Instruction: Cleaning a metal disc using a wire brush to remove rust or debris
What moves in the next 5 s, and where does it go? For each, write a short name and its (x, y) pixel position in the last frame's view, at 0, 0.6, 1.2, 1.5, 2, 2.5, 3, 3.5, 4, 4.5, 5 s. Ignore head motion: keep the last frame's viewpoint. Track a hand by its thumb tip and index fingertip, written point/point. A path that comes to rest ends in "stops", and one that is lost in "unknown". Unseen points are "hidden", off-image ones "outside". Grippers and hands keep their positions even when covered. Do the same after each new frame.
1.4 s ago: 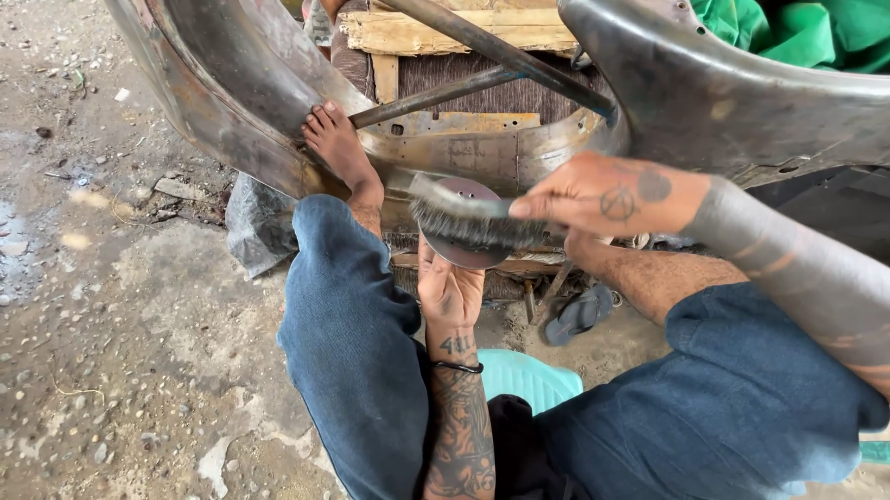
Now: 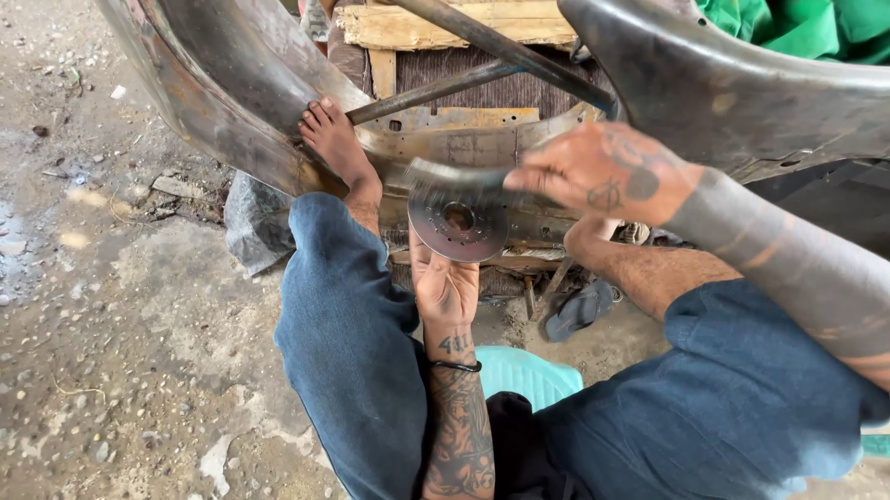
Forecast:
wire brush: (487, 186) (481, 204) (474, 234) (474, 236) (501, 179) (477, 227) (495, 194) (494, 212) (497, 206) (494, 197) (488, 223)
right hand: (511, 186)/(558, 204) (517, 198)/(555, 222) (510, 219)/(555, 239) (512, 216)/(542, 238) (519, 186)/(583, 206) (507, 218)/(563, 241) (520, 196)/(575, 213) (520, 201)/(559, 231) (529, 200)/(561, 224) (520, 200)/(559, 225) (515, 215)/(575, 237)

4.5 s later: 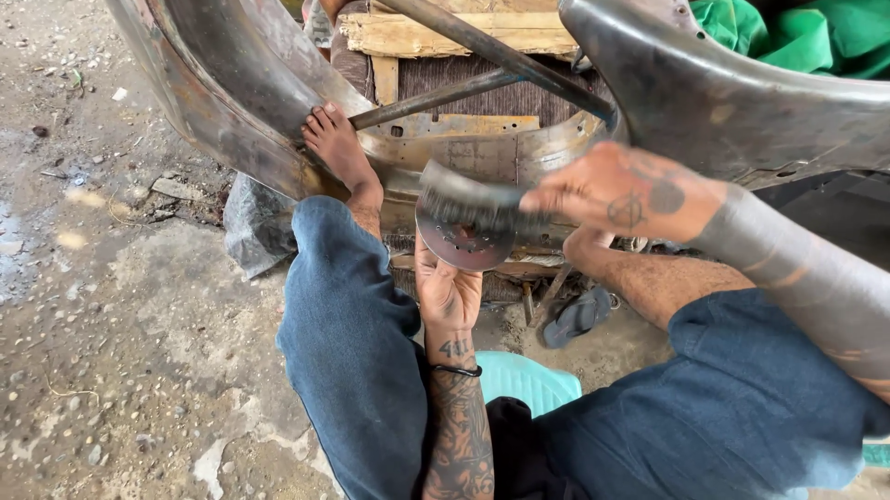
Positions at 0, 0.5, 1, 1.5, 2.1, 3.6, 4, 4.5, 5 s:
wire brush: (498, 204) (491, 230) (503, 190) (489, 237) (500, 217) (502, 205) (494, 206) (500, 210) (482, 243)
right hand: (524, 207)/(561, 233) (519, 223)/(577, 245) (526, 203)/(576, 232) (523, 219)/(565, 241) (533, 208)/(580, 237) (526, 241)/(565, 200) (519, 272)/(572, 187) (529, 200)/(580, 221) (526, 219)/(572, 242)

